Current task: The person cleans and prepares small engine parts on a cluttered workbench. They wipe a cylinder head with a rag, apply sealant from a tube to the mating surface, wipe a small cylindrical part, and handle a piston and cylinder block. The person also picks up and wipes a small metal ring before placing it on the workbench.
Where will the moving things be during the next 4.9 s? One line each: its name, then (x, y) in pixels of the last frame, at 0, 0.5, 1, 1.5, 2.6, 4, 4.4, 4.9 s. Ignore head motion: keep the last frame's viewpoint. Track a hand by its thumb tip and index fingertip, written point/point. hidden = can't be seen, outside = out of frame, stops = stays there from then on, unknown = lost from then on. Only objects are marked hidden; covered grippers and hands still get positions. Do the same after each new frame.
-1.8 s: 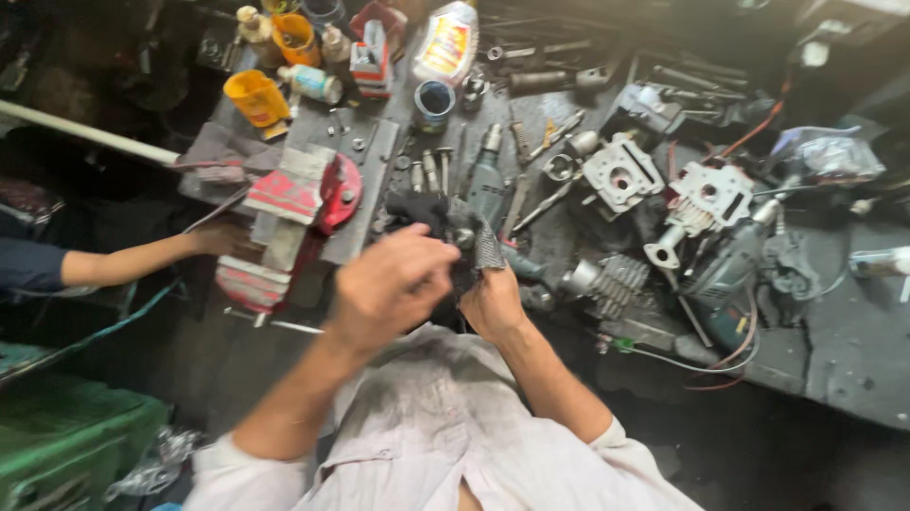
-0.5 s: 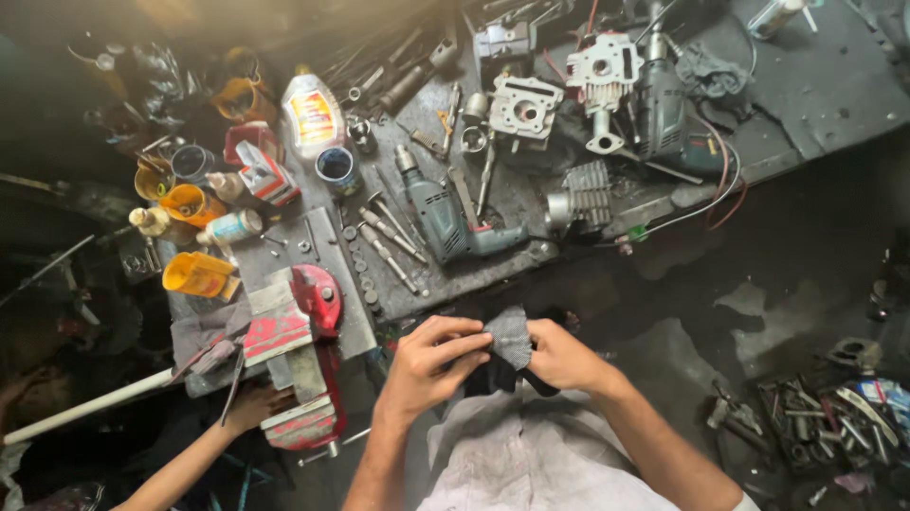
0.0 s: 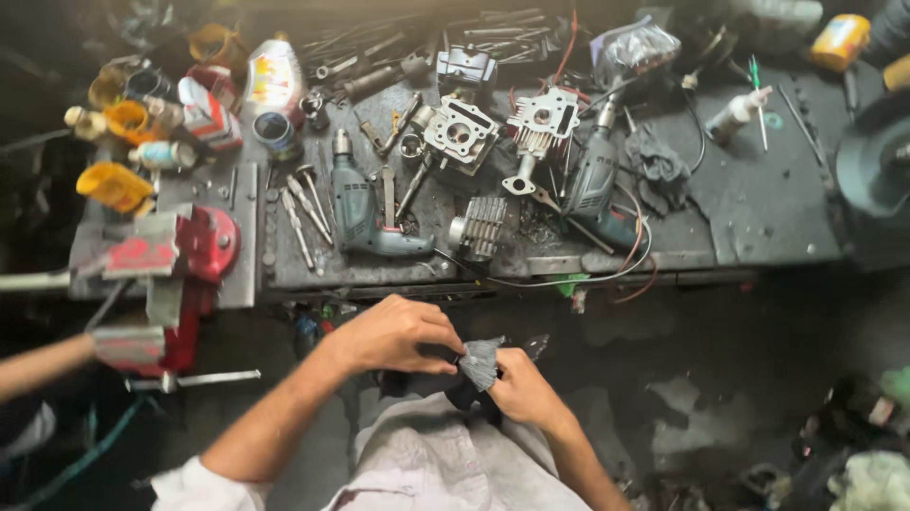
black and grey rag with white dots: (478, 373) (659, 348) (590, 341) (558, 317) (582, 267) (597, 183) (566, 160) (521, 198)
small steel engine valve: (461, 361) (439, 226) (447, 174) (454, 136) hidden (459, 136) stops
left hand: (448, 370)/(456, 349) (427, 237)/(423, 212) (431, 130)/(421, 114) (443, 140)/(438, 133) (454, 146)/(453, 130) (265, 110)/(252, 103) (185, 152)/(186, 138) (542, 168)/(539, 155)
right hand: (473, 368)/(464, 364) (647, 351)/(629, 332) (620, 368)/(607, 349) (599, 337)/(584, 309) (612, 245)/(587, 226) (619, 160)/(583, 155) (599, 141)/(561, 132) (526, 217)/(522, 206)

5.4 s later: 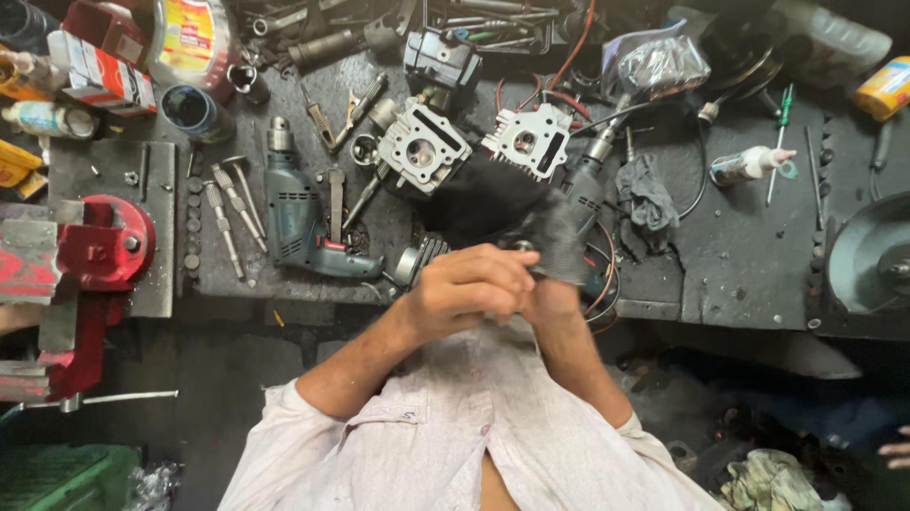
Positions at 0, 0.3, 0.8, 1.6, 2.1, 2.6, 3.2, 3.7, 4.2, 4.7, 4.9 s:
black and grey rag with white dots: (512, 220) (553, 187) (518, 251) (509, 268) (616, 270) (592, 282) (587, 272) (585, 274) (543, 282) (535, 260) (572, 266)
small steel engine valve: (523, 248) (497, 234) (502, 208) (472, 249) (394, 137) (407, 144) hidden hidden (417, 149) stops
left hand: (514, 315)/(510, 303) (489, 269)/(470, 269) (501, 238)/(491, 244) (460, 270)/(467, 245) (394, 148)/(389, 127) (398, 145)/(401, 135) (414, 167)/(419, 157) (425, 178)/(419, 156) (512, 303)/(489, 279) (508, 249)/(472, 216) (607, 314)/(588, 208)
right hand: (560, 255)/(539, 246) (542, 225)/(533, 198) (479, 249)/(478, 229) (491, 284)/(484, 260) (598, 248)/(606, 226) (588, 252)/(595, 232) (577, 244)/(584, 224) (575, 244)/(580, 225) (510, 243)/(497, 228) (510, 234)/(496, 222) (539, 230)/(523, 217)

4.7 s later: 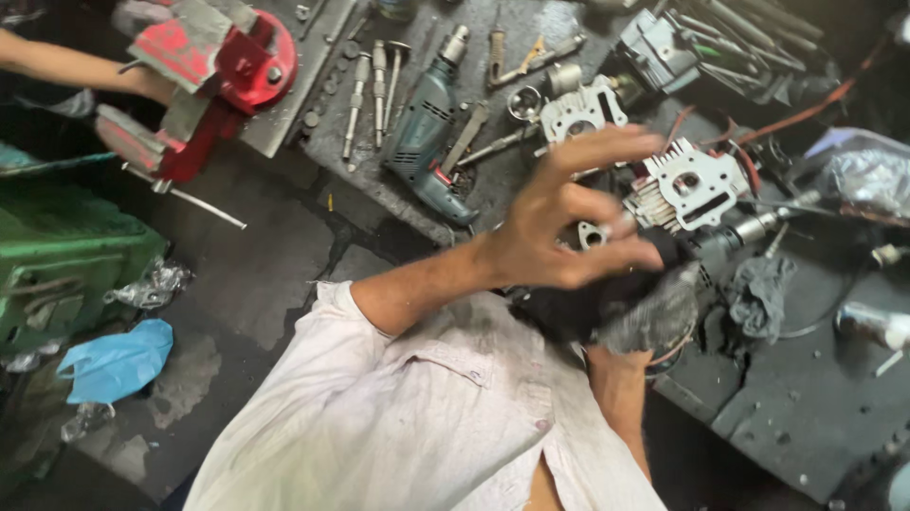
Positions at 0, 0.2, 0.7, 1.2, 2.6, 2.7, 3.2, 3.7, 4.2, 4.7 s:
black and grey rag with white dots: (626, 298) (656, 324) (731, 388) (505, 269) (195, 440) (145, 482) outside outside outside outside
left hand: (640, 284)/(634, 236) (693, 398)/(747, 292) (616, 357)/(643, 334) (556, 173)/(573, 190) (112, 457)/(160, 441) (75, 498)/(113, 477) outside outside outside outside
right hand: (618, 261)/(609, 242) (647, 273)/(636, 252) (784, 378)/(774, 345) (492, 306)/(493, 268) (229, 394)/(207, 366) (129, 412)/(104, 381) outside outside outside outside

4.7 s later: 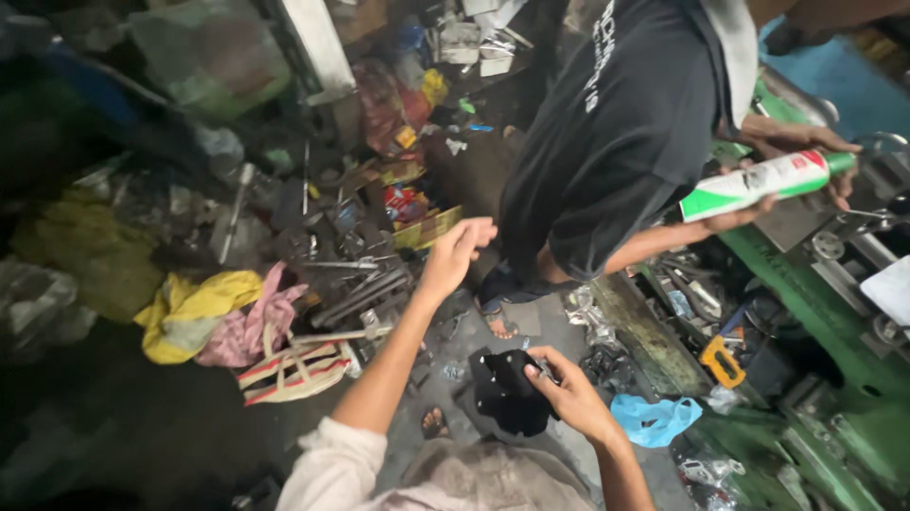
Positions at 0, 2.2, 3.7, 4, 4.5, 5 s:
black and grey rag with white dots: (512, 390) hidden (570, 343) (547, 419) outside outside
left hand: (475, 227)/(486, 220) outside (627, 301)/(634, 296) (606, 391)/(612, 393) outside outside

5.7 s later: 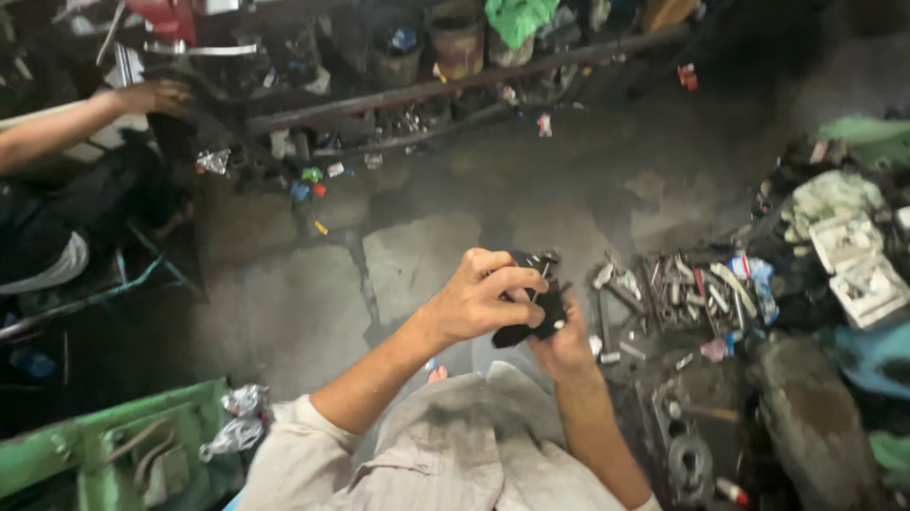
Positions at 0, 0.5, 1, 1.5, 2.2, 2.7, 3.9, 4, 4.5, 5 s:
black and grey rag with white dots: (532, 301) (580, 61) outside outside outside outside outside outside outside outside
small steel engine valve: (542, 273) (590, 89) outside outside outside hidden outside stops
left hand: (524, 310)/(534, 319) (574, 109)/(577, 98) outside outside outside outside outside outside outside outside
right hand: (545, 294)/(528, 277) (586, 105)/(586, 94) outside outside outside outside outside outside outside outside

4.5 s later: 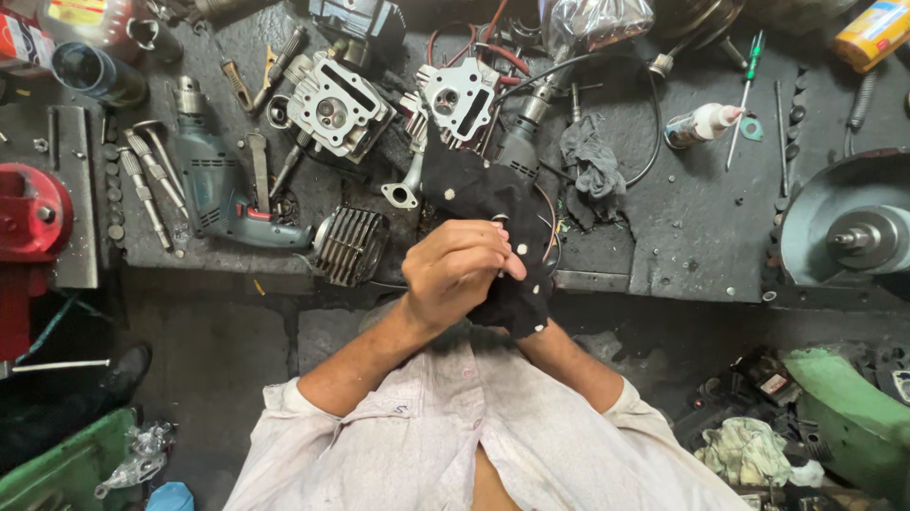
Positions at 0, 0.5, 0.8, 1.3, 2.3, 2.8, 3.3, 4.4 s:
black and grey rag with white dots: (498, 234) (527, 256) (527, 258) (545, 265) (670, 216) stops
small steel engine valve: (499, 223) (497, 238) (485, 229) (486, 239) (439, 99) hidden hidden hidden
left hand: (507, 250)/(503, 253) (482, 268)/(496, 258) (459, 250)/(481, 227) (464, 245)/(469, 225) (437, 102)/(427, 98) (451, 117)/(446, 106) (440, 216)/(422, 177) (405, 210)/(409, 178)
right hand: (471, 263)/(456, 243) (481, 243)/(477, 210) (489, 259)/(475, 248) (535, 269)/(520, 247) (583, 223)/(583, 202) (526, 224)/(520, 204) (458, 131)/(455, 117) (458, 102)/(453, 108)

